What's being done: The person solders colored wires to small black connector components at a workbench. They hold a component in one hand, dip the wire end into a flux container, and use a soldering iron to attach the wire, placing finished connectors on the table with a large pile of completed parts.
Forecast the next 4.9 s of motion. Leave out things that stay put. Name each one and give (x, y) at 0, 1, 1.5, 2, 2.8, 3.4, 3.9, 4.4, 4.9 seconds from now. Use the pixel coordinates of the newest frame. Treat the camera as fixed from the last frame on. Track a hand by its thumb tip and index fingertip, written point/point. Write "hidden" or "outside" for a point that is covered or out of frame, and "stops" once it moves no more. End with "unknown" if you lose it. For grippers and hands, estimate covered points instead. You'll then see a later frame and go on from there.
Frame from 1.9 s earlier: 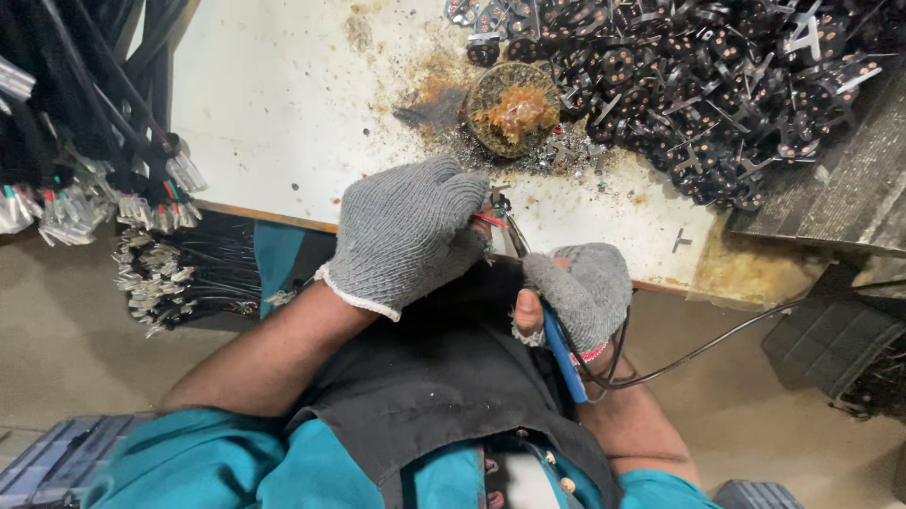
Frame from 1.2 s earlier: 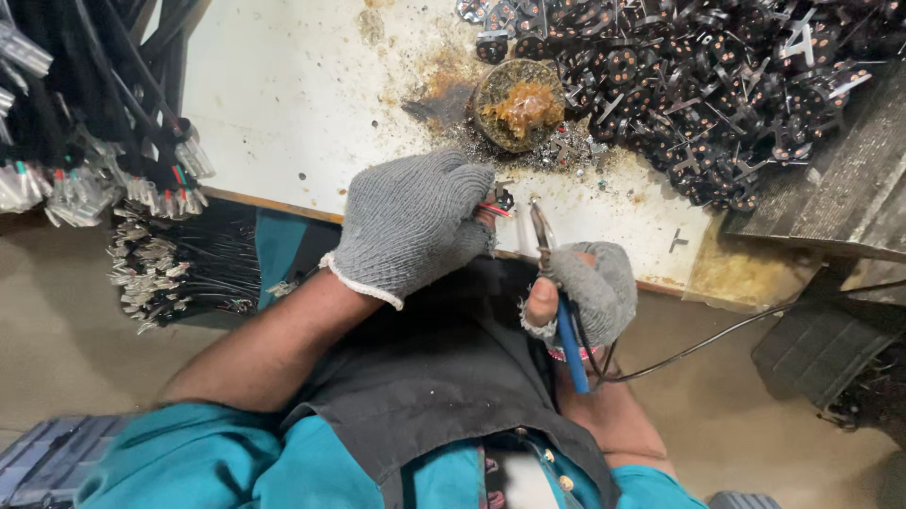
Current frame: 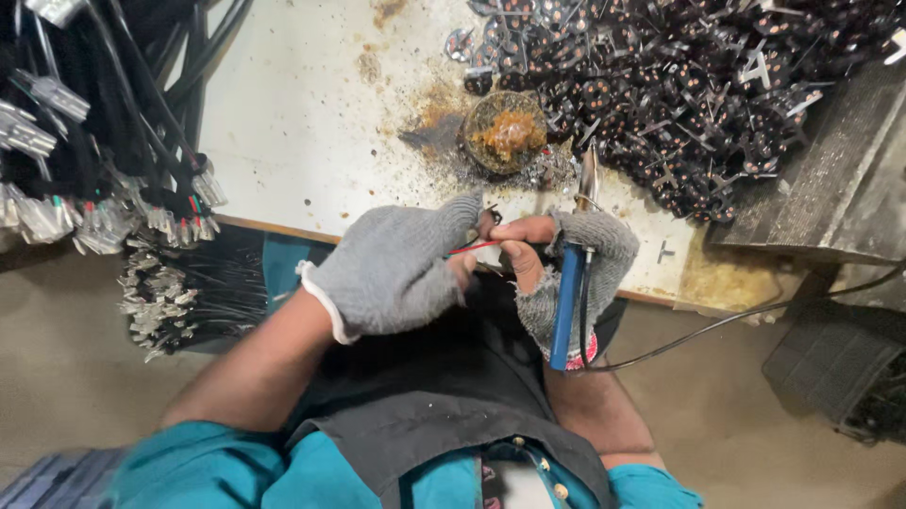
blue-handled soldering iron: (575, 260) (574, 278) (584, 271) (599, 250) (593, 251) (585, 265) (534, 275) (536, 261) (536, 276)
black cable with red and green wires: (453, 252) (452, 252) (464, 256) (428, 143) (432, 152) (428, 235) (449, 303) (457, 247) (467, 249)
small round black connector: (490, 219) (495, 204) (487, 189) (447, 69) (449, 80) (480, 191) (499, 270) (480, 232) (479, 240)
left hand: (475, 264)/(482, 232) (481, 268)/(477, 255) (494, 270)/(480, 257) (462, 153)/(447, 144) (469, 158)/(452, 148) (465, 258)/(446, 248) (469, 309)/(458, 295) (466, 248)/(454, 237) (469, 249)/(458, 237)
right hand: (510, 236)/(564, 224) (504, 258)/(554, 250) (510, 262)/(583, 238) (530, 220)/(598, 214) (523, 227)/(574, 223) (505, 241)/(533, 216) (496, 250)/(501, 235) (474, 251)/(497, 227) (479, 269)/(499, 234)

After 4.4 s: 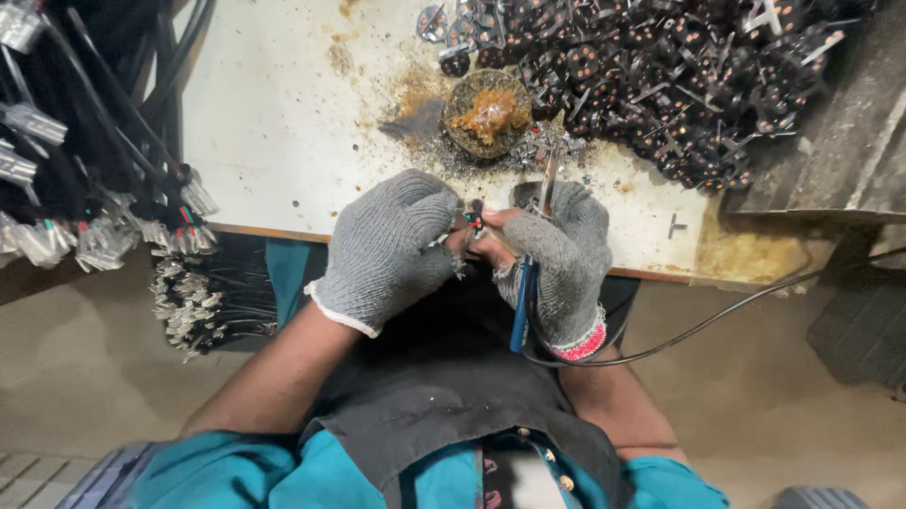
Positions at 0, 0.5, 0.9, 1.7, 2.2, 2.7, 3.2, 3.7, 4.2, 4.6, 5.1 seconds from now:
blue-handled soldering iron: (535, 243) (535, 260) (545, 314) (545, 312) (538, 319) (576, 293) (683, 154) (612, 253) (602, 229) (555, 236) (532, 265)
black cable with red and green wires: (453, 235) (463, 237) (462, 235) (467, 234) (465, 236) (467, 231) (470, 225) (470, 226) (472, 225) (472, 230) (392, 278)
small round black connector: (476, 218) (475, 226) (477, 224) (479, 225) (479, 224) (480, 220) (482, 217) (482, 219) (482, 218) (482, 222) (473, 241)
small round black connector: hidden hidden hidden hidden hidden hidden hidden (538, 201) (542, 201) (512, 208) (506, 217)
left hand: (463, 235)/(449, 225) (466, 236)/(453, 224) (466, 241)/(458, 221) (466, 249)/(464, 219) (468, 249)/(466, 220) (466, 246)/(465, 222) (469, 227)/(468, 215) (469, 226)/(467, 218) (470, 226)/(467, 214) (465, 230)/(461, 220) (379, 296)/(384, 262)
right hand: (471, 237)/(492, 211) (475, 256)/(494, 219) (507, 293)/(515, 275) (512, 303)/(518, 277) (509, 309)/(508, 289) (533, 281)/(553, 247) (620, 119)/(661, 109) (560, 213)/(565, 216) (538, 203)/(571, 200) (513, 222)/(521, 211) (504, 244)/(501, 261)

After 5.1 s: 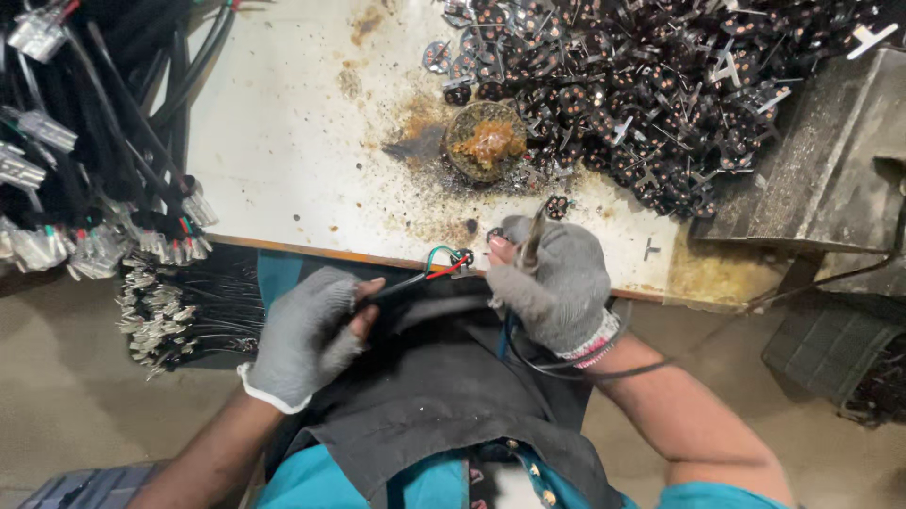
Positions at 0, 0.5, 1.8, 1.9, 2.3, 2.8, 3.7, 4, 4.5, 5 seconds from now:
blue-handled soldering iron: (520, 283) (530, 268) (550, 289) (599, 283) (605, 334) (576, 333) (565, 325) (562, 319) (586, 294) (538, 271)
small round black connector: (497, 238) (494, 237) (479, 238) stops
black cable with red and green wires: hidden hidden (198, 92) (308, 233) (393, 326) (430, 316) (422, 323) (425, 316) (400, 276) (408, 168)
right hand: (493, 263)/(490, 279) (490, 251)/(500, 253) (492, 258)/(521, 247) (517, 268)/(546, 240) (531, 334)/(533, 317) (496, 321)/(501, 310) (494, 329)/(506, 302) (487, 317)/(495, 309) (509, 281)/(531, 265) (502, 250)/(497, 231)

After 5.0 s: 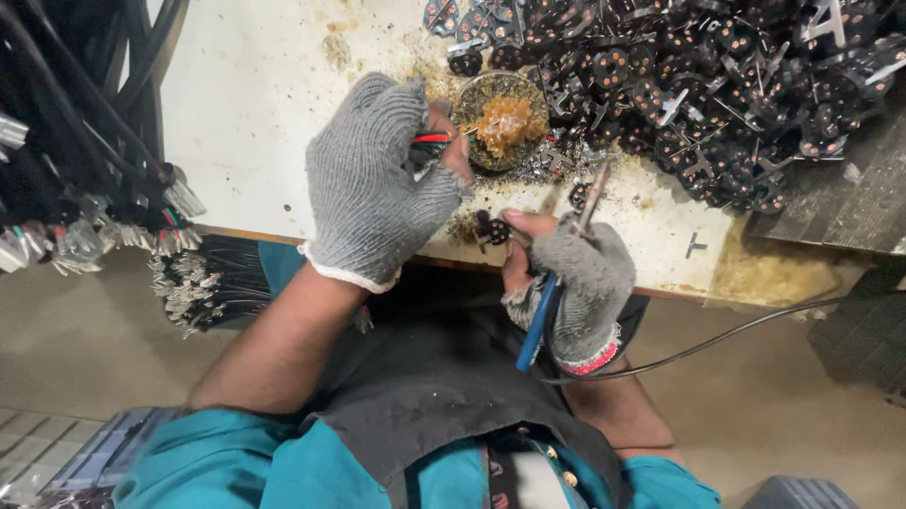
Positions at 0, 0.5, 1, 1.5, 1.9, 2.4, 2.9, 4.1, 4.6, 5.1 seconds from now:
blue-handled soldering iron: (562, 266) (552, 271) (561, 327) (545, 326) (544, 324) (550, 329) (543, 332) (559, 278) (572, 292) (594, 287)
black cable with red and green wires: (413, 147) (419, 250) (451, 261) (457, 261) (461, 260) (463, 260) (464, 262) (465, 259) (465, 258) (449, 275)
left hand: (462, 148)/(439, 141) (458, 248)/(446, 240) (466, 265)/(462, 251) (472, 271)/(461, 244) (473, 269)/(465, 239) (473, 265)/(467, 238) (472, 271)/(470, 235) (471, 265)/(471, 233) (474, 269)/(471, 234) (478, 295)/(474, 277)
right hand: (522, 240)/(516, 219) (480, 267)/(509, 228) (516, 317)/(539, 288) (516, 309)/(519, 289) (517, 311)/(517, 290) (516, 321)/(523, 298) (510, 315)/(513, 295) (477, 273)/(511, 252) (515, 268)/(500, 254) (515, 275)/(518, 268)

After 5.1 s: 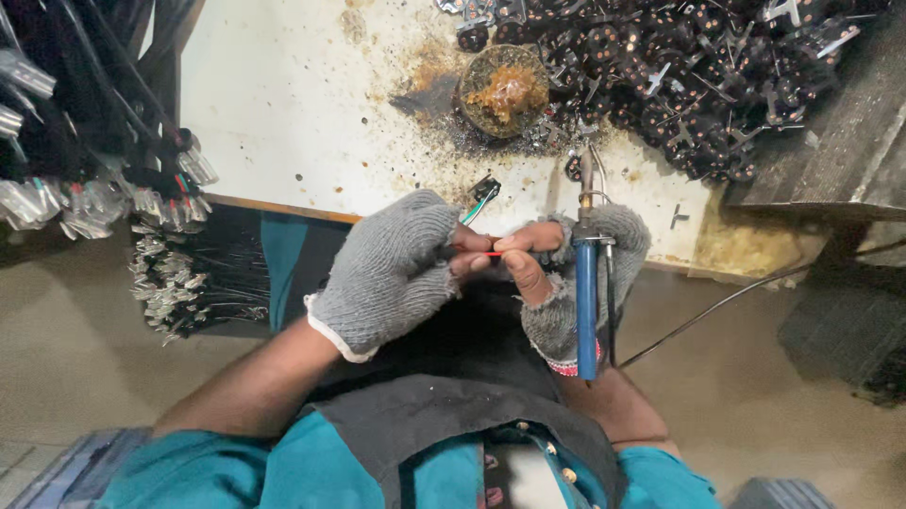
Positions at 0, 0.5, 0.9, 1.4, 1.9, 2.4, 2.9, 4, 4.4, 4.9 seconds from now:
blue-handled soldering iron: (586, 260) (578, 260) (584, 264) (586, 263) (624, 270) (580, 272) (581, 259) (542, 242) (541, 245) (547, 311)
small round black connector: (487, 188) (481, 179) (493, 184) (495, 188) (434, 110) (436, 41) (469, 112) (478, 213) stops
black cable with red and green wires: (450, 250) (444, 251) (457, 253) (457, 251) (424, 228) (415, 121) (412, 194) (456, 228) stops
left hand: (479, 266)/(476, 249) (477, 264)/(471, 257) (487, 264)/(477, 256) (481, 264)/(473, 258) (465, 218)/(445, 214) (457, 131)/(435, 123) (449, 200)/(429, 196) (463, 243)/(458, 216) (468, 226)/(460, 216) (472, 226)/(464, 209)
right hand: (512, 251)/(514, 246) (498, 274)/(508, 249) (503, 260)/(515, 257) (497, 257)/(511, 244) (529, 235)/(537, 237) (529, 237)/(525, 228) (515, 230)/(523, 198) (501, 233)/(505, 201) (492, 232)/(505, 201) (505, 297)/(513, 278)

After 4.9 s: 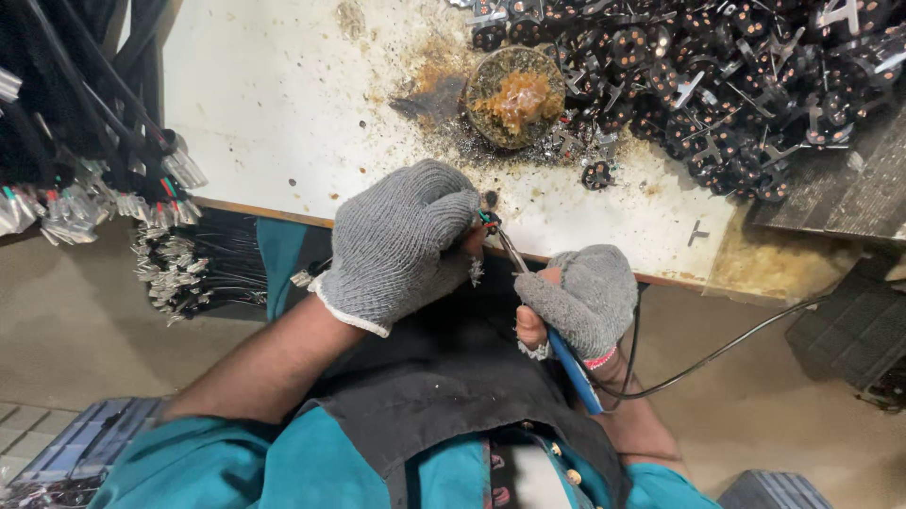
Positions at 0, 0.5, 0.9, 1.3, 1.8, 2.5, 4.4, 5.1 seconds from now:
blue-handled soldering iron: (552, 322) (548, 325) (551, 320) (559, 321) (546, 323) (580, 285) (622, 261) (614, 265)
left hand: (477, 234)/(470, 217) (476, 239)/(477, 211) (479, 237)/(478, 213) (475, 243)/(476, 213) (477, 239)/(478, 213) (480, 234)/(475, 216) (639, 87)/(649, 56) (572, 147)/(582, 110)
right hand: (509, 305)/(518, 287) (516, 301)/(518, 279) (520, 303)/(522, 278) (527, 304)/(530, 281) (519, 306)/(520, 289) (539, 286)/(548, 252) (548, 228)/(616, 226) (541, 232)/(550, 215)

